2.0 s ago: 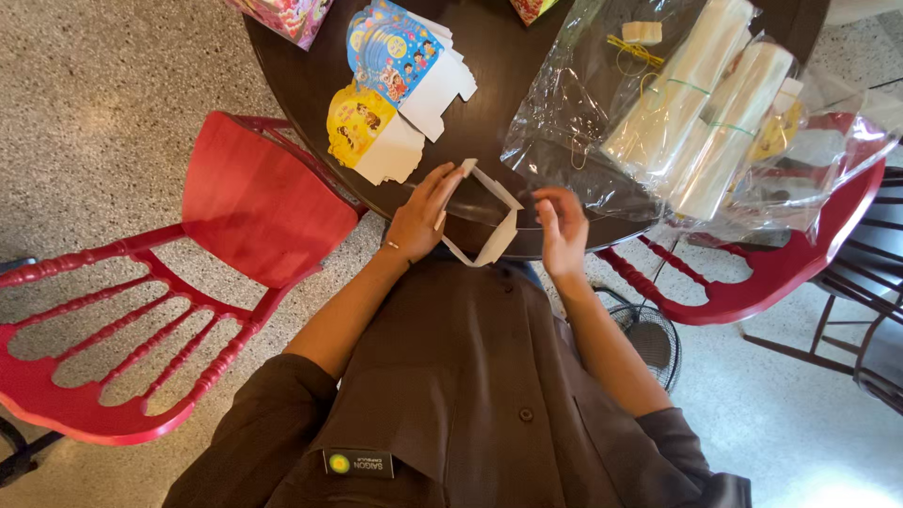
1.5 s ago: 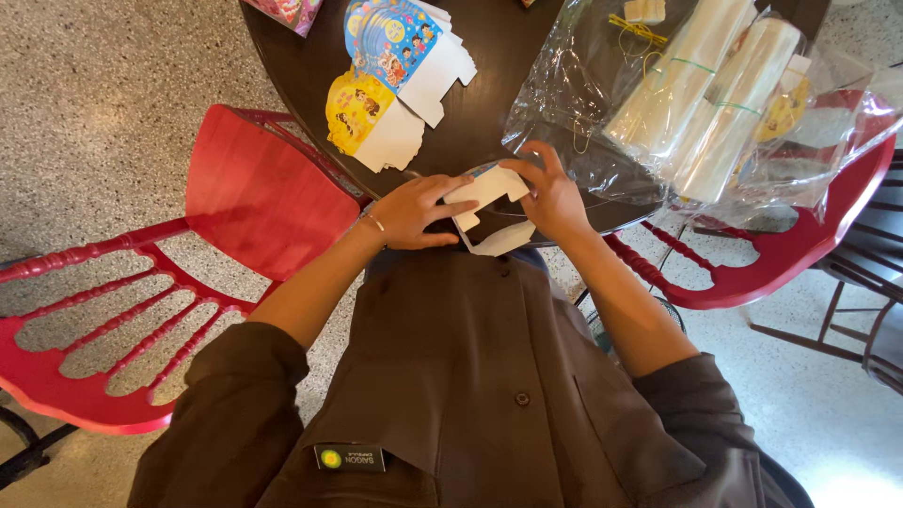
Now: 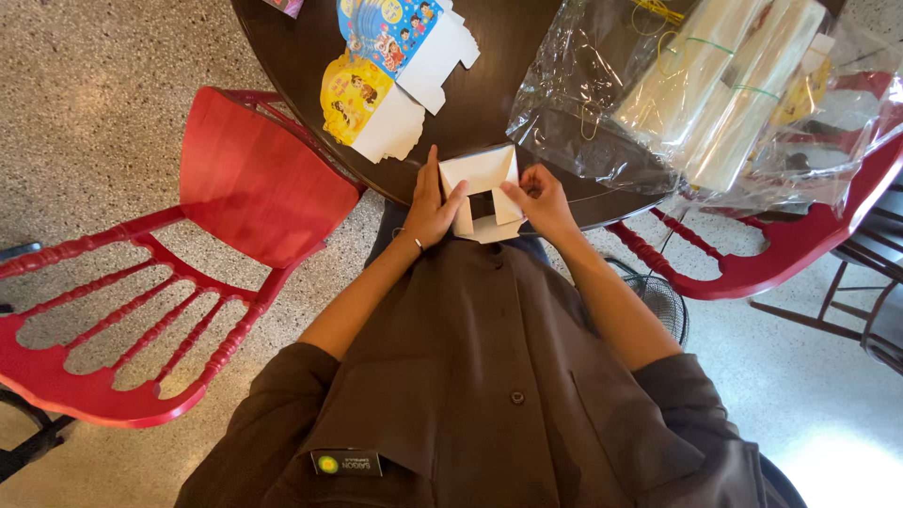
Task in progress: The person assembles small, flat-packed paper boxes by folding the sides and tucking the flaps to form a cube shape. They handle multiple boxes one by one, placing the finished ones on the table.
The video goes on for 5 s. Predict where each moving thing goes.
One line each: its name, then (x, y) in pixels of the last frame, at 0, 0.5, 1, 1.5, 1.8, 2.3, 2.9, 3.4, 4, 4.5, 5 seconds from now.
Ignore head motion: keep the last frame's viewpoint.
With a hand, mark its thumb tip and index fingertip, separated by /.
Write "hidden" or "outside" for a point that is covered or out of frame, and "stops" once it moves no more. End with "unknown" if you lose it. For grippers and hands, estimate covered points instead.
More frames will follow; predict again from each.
colorful cartoon paper box: (483, 193) (481, 190) (475, 173) (481, 171) (477, 172) (480, 178) (468, 180) (464, 177) (456, 187) (474, 190) (474, 151)
left hand: (462, 189)/(430, 150) (465, 198)/(426, 152) (462, 172)/(422, 132) (463, 181)/(431, 131) (467, 179)/(422, 134) (460, 193)/(435, 133) (450, 181)/(425, 143) (443, 164)/(419, 142) (422, 227)/(418, 177) (439, 191)/(436, 156) (459, 195)/(459, 196)
right hand: (507, 189)/(521, 191) (498, 197)/(523, 189) (481, 204)/(518, 154) (499, 172)/(507, 169) (493, 173)/(516, 159) (499, 175)/(517, 167) (490, 183)/(508, 178) (483, 171)/(495, 193) (506, 228)/(493, 193) (518, 191)/(518, 182) (505, 187)/(507, 188)

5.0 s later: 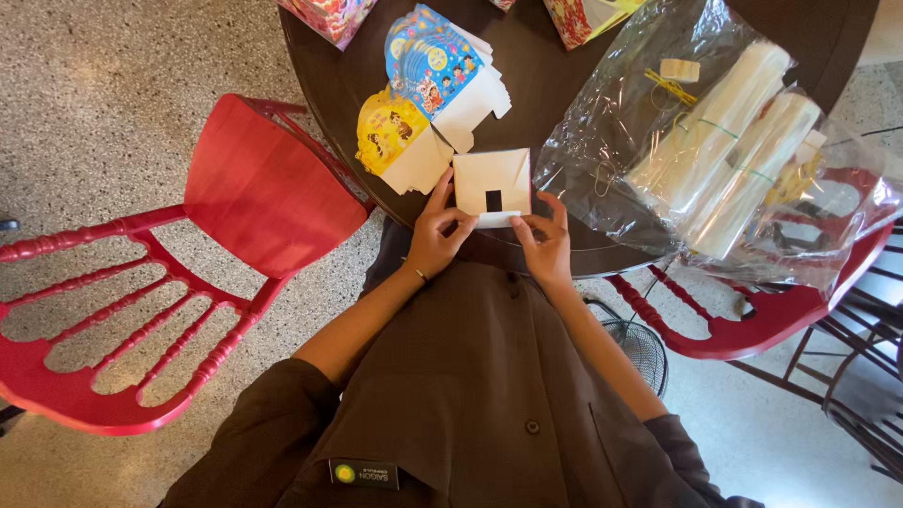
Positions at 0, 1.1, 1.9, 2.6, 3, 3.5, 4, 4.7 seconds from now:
colorful cartoon paper box: (492, 186) (494, 196) (495, 194) (497, 200) (498, 218) (802, 53) outside (774, 6)
left hand: (473, 226)/(473, 226) (479, 203)/(454, 176) (477, 212)/(454, 180) (478, 215)/(455, 179) (451, 254)/(442, 215) (554, 173)/(546, 133) (499, 191)/(495, 164) (400, 167)/(375, 130)
right hand: (517, 223)/(518, 224) (510, 205)/(527, 225) (516, 208)/(534, 223) (531, 214)/(531, 232) (520, 229)/(499, 224) (723, 116)/(729, 102) (729, 11)/outside (447, 174)/(465, 157)

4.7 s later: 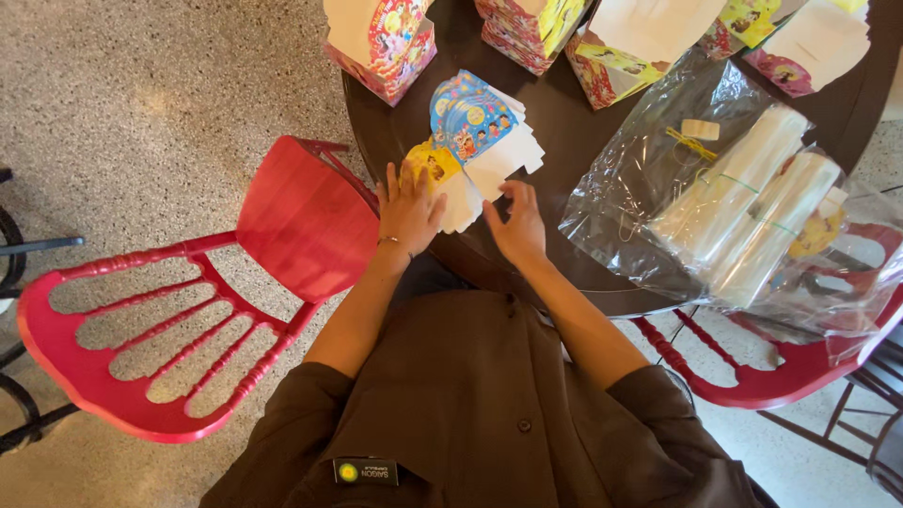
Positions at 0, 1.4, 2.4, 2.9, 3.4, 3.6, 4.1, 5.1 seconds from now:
colorful cartoon paper box: (463, 162) (519, 201) (500, 239) (476, 285) (534, 262) (539, 256) (531, 253) (522, 250)
left hand: (443, 199)/(420, 166) (456, 225)/(472, 176) (464, 241)/(468, 192) (416, 306)/(449, 279) (518, 227)/(527, 219) (540, 241)/(545, 224) (490, 271)/(500, 254) (483, 262)/(481, 218)
right hand: (487, 205)/(504, 189) (510, 232)/(513, 204) (518, 246)/(548, 184) (545, 299)/(509, 278) (557, 271)/(561, 246) (559, 263)/(589, 233) (551, 281)/(556, 251) (551, 270)/(558, 256)

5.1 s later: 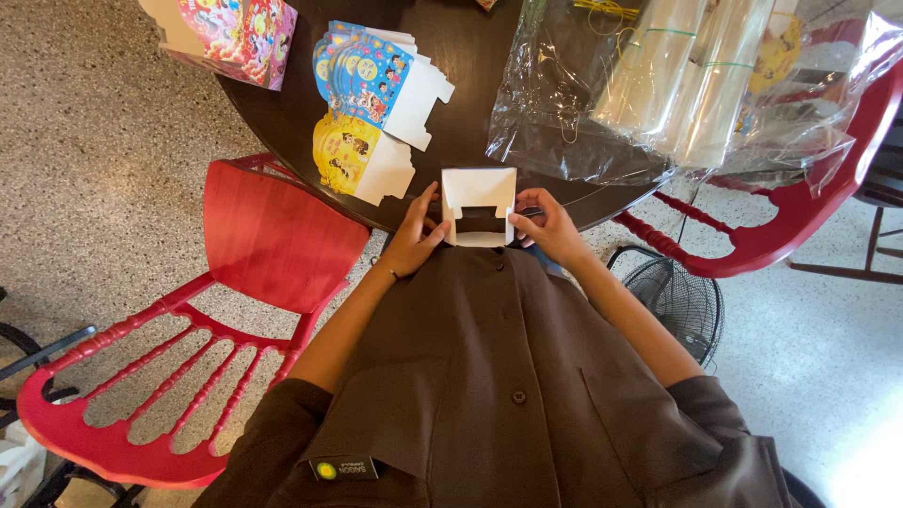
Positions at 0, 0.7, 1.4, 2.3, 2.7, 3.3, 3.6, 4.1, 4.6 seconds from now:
left hand: (444, 229)/(430, 185) (478, 236)/(439, 175) (460, 199)/(433, 156) (461, 237)/(457, 227) (466, 208)/(449, 222) (470, 198)/(437, 157) (478, 205)/(446, 162) (467, 221)/(433, 179) (466, 202)/(438, 168)
right hand: (514, 218)/(519, 201) (510, 193)/(517, 208) (502, 191)/(519, 205) (507, 241)/(508, 221) (502, 205)/(507, 209) (499, 205)/(511, 197) (498, 208)/(529, 164) (506, 195)/(538, 159) (497, 201)/(527, 162)

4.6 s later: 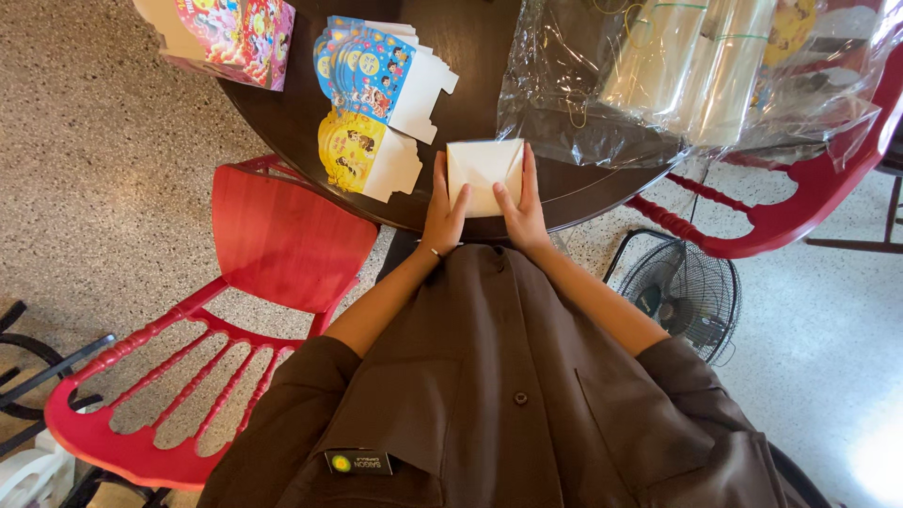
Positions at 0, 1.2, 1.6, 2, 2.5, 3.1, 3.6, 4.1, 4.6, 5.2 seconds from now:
colorful cartoon paper box: (485, 178) (470, 205) outside outside outside outside hidden hidden hidden hidden
colorful cartoon paper box: (384, 123) (384, 123) (384, 123) (384, 123) (384, 123) (395, 104) (426, 127) (458, 252) (471, 211) (463, 182)
left hand: (466, 189)/(438, 155) (433, 203)/(432, 177) (473, 116)/(475, 96) (463, 119)/(461, 109) (413, 141)/(362, 101) (383, 142)/(349, 103) (407, 185)/(383, 126) (403, 288)/(424, 246) (413, 217)/(408, 203) (446, 203)/(415, 159)
right hand: (498, 187)/(528, 147) (512, 208)/(506, 180) outside outside outside (492, 165)/(484, 146) (410, 184)/(424, 131) (522, 250)/(499, 228) (529, 219)/(533, 201) (500, 177)/(506, 130)

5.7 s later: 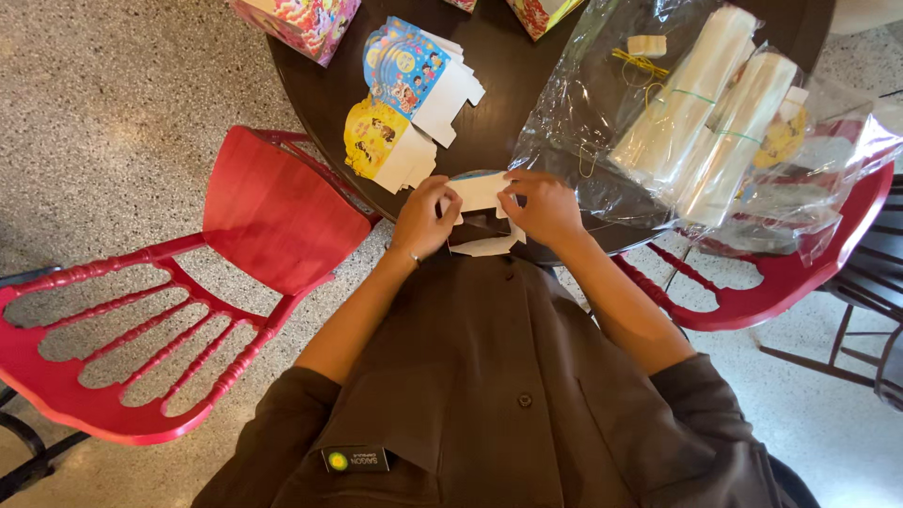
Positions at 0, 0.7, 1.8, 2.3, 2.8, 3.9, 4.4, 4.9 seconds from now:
colorful cartoon paper box: (483, 212) (483, 225) (489, 231) (482, 224) (481, 204) (479, 207) (487, 210) (483, 201)
left hand: (460, 205)/(456, 198) (468, 208)/(466, 184) (468, 204)/(468, 195) (436, 220)/(431, 182) (463, 216)/(445, 169) (468, 210)/(439, 166) (467, 255)/(472, 241) (467, 216)/(461, 224)
right hand: (502, 200)/(504, 194) (489, 210)/(492, 184) (497, 211)/(498, 196) (536, 213)/(538, 203) (506, 222)/(513, 234) (506, 213)/(517, 226) (502, 239)/(506, 234) (497, 238)/(501, 235)

